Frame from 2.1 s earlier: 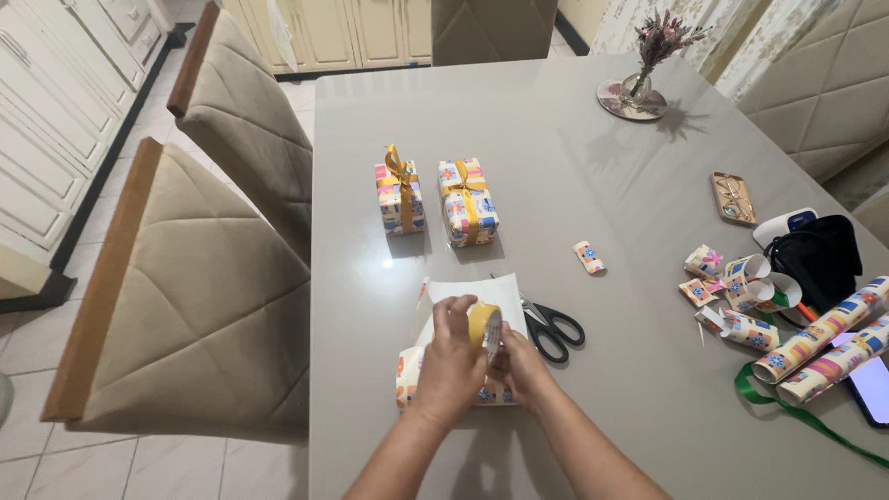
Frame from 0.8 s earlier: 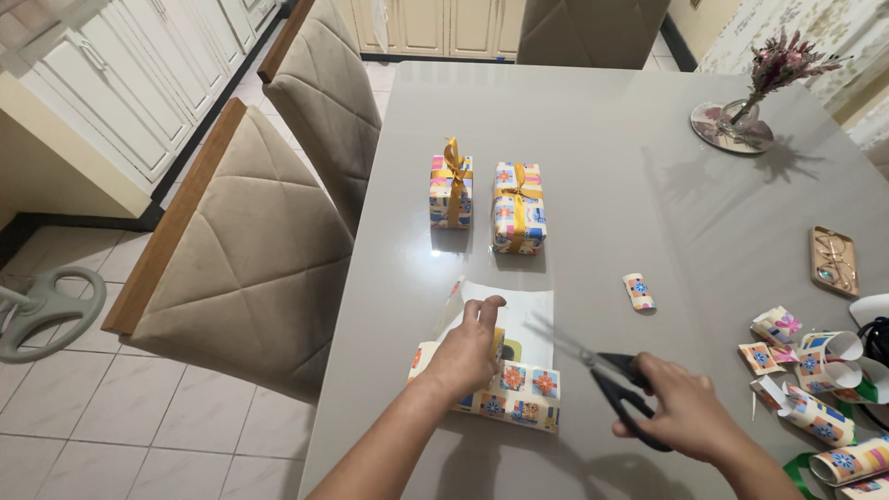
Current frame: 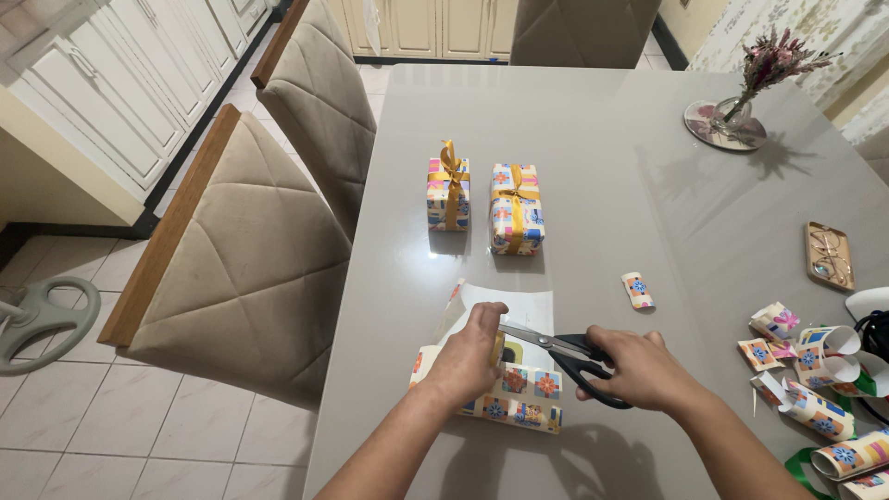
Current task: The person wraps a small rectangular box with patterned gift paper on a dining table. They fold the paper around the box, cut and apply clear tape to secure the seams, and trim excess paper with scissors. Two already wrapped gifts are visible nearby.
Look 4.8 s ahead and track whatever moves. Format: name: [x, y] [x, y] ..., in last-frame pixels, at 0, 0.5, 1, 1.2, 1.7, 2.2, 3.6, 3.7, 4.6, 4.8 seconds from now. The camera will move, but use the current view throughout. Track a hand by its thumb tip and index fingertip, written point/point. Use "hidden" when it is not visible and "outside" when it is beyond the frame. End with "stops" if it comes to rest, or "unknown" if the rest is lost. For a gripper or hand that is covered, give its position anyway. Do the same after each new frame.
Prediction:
yellowish roll of clear tape: [496, 349] [493, 346] [493, 346] [492, 345] [494, 348] [689, 339] [693, 352] stops
black-handled scissors: [563, 351] [607, 339] stops
left hand: [497, 373]/[502, 310] [497, 369]/[494, 310] [493, 370]/[487, 308] [493, 371]/[484, 307] [485, 353]/[447, 308] [482, 385]/[459, 331] [480, 369]/[477, 349] [481, 370]/[481, 351] [485, 357]/[478, 361] [485, 359]/[477, 365]
right hand: [574, 399]/[595, 363] [610, 358]/[628, 348] [609, 369]/[631, 366] [570, 356]/[592, 342] [492, 386]/[488, 366] [683, 361]/[688, 349] [502, 392]/[513, 369] [500, 394]/[512, 367] [504, 358]/[510, 359] [504, 360]/[510, 358]

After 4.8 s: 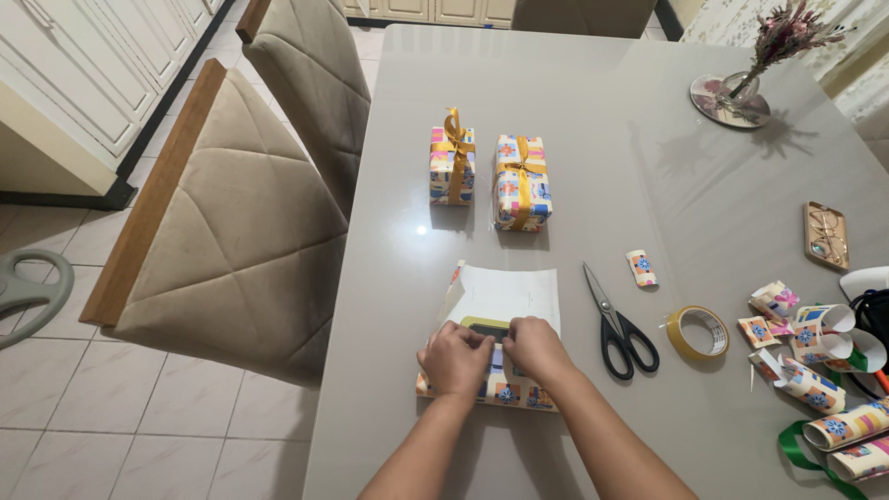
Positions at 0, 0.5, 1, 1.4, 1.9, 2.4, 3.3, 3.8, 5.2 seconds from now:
sheet of patterned wrapping paper: [496, 346] [497, 348] [499, 347] [504, 349] [506, 347] [499, 346] [509, 356] [509, 365] [511, 371]
small green box with a window: [489, 329] [489, 329] [489, 329] [489, 329] [489, 329] [489, 329] [508, 342] stops
left hand: [491, 340]/[483, 346] [488, 332]/[477, 341] [492, 343]/[482, 332] [455, 310]/[429, 284] [445, 299]/[445, 305] [429, 310]/[426, 301] [495, 400]/[515, 332] [460, 328]/[434, 290] [430, 344]/[441, 339]
right hand: [509, 341]/[514, 339] [507, 343]/[514, 340] [499, 350]/[531, 341] [551, 317]/[577, 306] [565, 315]/[565, 308] [515, 294]/[514, 294] [527, 289]/[531, 286] [541, 327]/[536, 325] [571, 348]/[576, 330]

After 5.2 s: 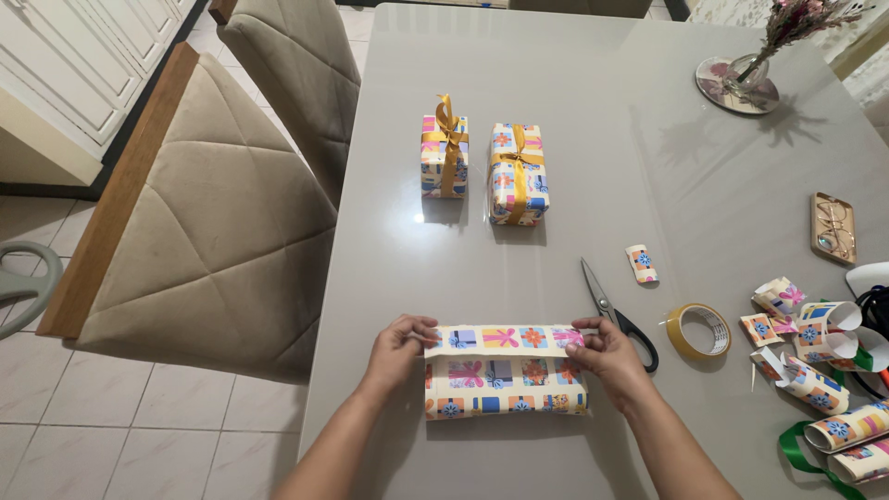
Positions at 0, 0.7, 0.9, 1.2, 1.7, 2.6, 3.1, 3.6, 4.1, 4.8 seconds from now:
sheet of patterned wrapping paper: [506, 371] [505, 353] [505, 350] [501, 346] [501, 348] [499, 349] stops
left hand: [422, 344]/[433, 339] [440, 291]/[435, 281] [436, 284]/[439, 275] [473, 272]/[487, 254] [478, 280]/[483, 279] [451, 287]/[453, 284] [438, 288]/[443, 282] [415, 283]/[424, 276] [483, 291]/[492, 261] [429, 277]/[440, 272]
right hand: [568, 346]/[573, 326] [561, 287]/[563, 275] [551, 278]/[553, 272] [545, 279]/[546, 274] [509, 284]/[498, 274] [513, 289]/[496, 277] [523, 289]/[507, 277] [570, 290]/[552, 277] [544, 288]/[543, 272] [544, 290]/[524, 273]

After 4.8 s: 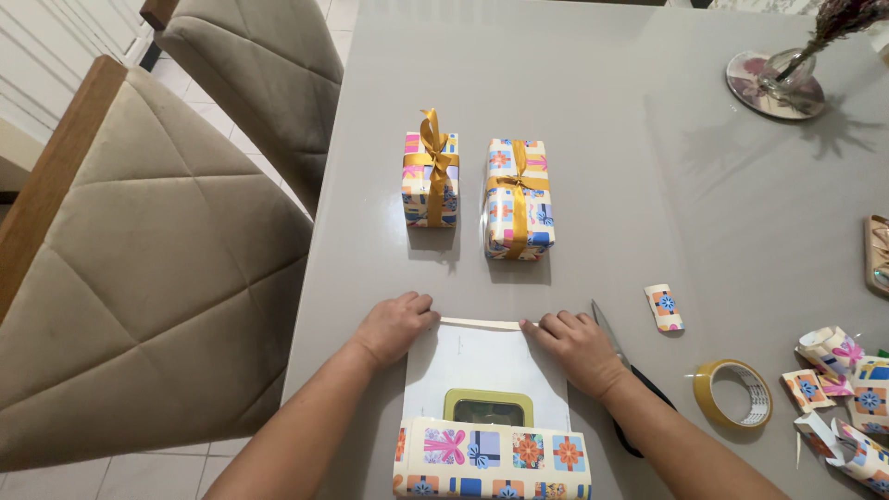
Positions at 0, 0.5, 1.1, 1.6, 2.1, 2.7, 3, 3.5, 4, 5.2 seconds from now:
yellowish roll of clear tape: [732, 396] [732, 396] [732, 396] [732, 396] [732, 396] [732, 396] [732, 396] [738, 396] [753, 487] [713, 465]
sheet of patterned wrapping paper: [490, 417] [486, 415] [488, 414] [489, 415] [493, 418] [490, 418] [502, 423] [509, 434] stops
left hand: [418, 326]/[430, 319] [418, 330]/[427, 322] [416, 328]/[426, 319] [415, 330]/[422, 323] [418, 339]/[425, 325] [431, 346]/[444, 311] [413, 351]/[421, 316] [446, 367]/[448, 336] [669, 447]/[697, 395] [647, 377]/[647, 383]
right hand: [549, 342]/[527, 321] [490, 342]/[453, 317] [561, 345]/[537, 319] [573, 348]/[552, 320] [491, 341]/[462, 314] [521, 342]/[490, 320] [606, 359]/[575, 328] [718, 425]/[732, 407] [798, 470]/[754, 462] [689, 459]/[684, 451]

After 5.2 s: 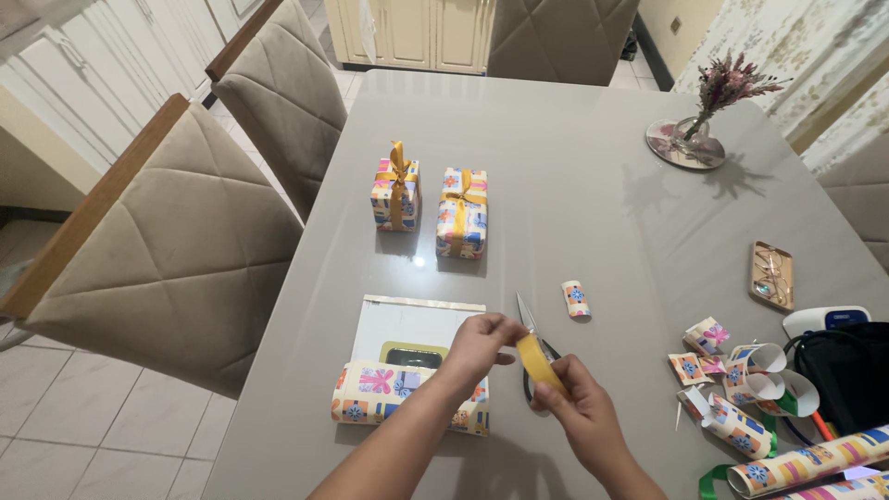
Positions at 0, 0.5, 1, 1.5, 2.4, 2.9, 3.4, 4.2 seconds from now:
yellowish roll of clear tape: [542, 369] [541, 362] [540, 354] [516, 337] [496, 330] [508, 332] [517, 347] [547, 387]
black-handled scissors: [535, 337] [535, 337] [536, 347] [538, 354] [587, 362] [585, 362] [587, 365] [610, 390]
left hand: [518, 325]/[523, 335] [517, 315]/[518, 326] [533, 321]/[527, 327] [522, 355]/[516, 302] [498, 347]/[496, 297] [503, 354]/[511, 306] [513, 362]/[525, 314] [572, 436]/[597, 412]
right hand: [542, 383]/[545, 384] [523, 387]/[537, 375] [533, 360]/[536, 369] [550, 369]/[543, 355] [581, 395]/[600, 383] [601, 428]/[619, 366] [606, 401]/[621, 383] [612, 418]/[636, 421]

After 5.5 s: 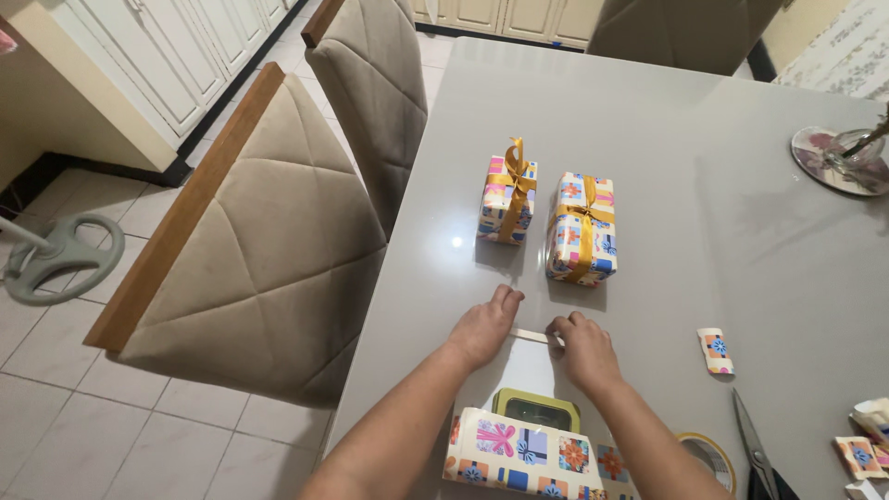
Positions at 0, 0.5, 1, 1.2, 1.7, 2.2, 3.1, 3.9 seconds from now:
sheet of patterned wrapping paper: [532, 421] [531, 421] [531, 480] [533, 487] [542, 485] [549, 483] [550, 488] [552, 490]
left hand: [497, 321]/[513, 295] [494, 333]/[511, 298] [508, 480]/[519, 425] outside/[544, 441] outside/[543, 434] outside/[543, 433] outside/[530, 432] [536, 445]/[548, 424]
right hand: [556, 348]/[551, 334] [560, 344]/[560, 341] [568, 461]/[562, 447] [568, 459]/[561, 448] [570, 460]/[567, 449] [568, 469]/[565, 456] [576, 470]/[565, 456] [562, 440]/[573, 451]

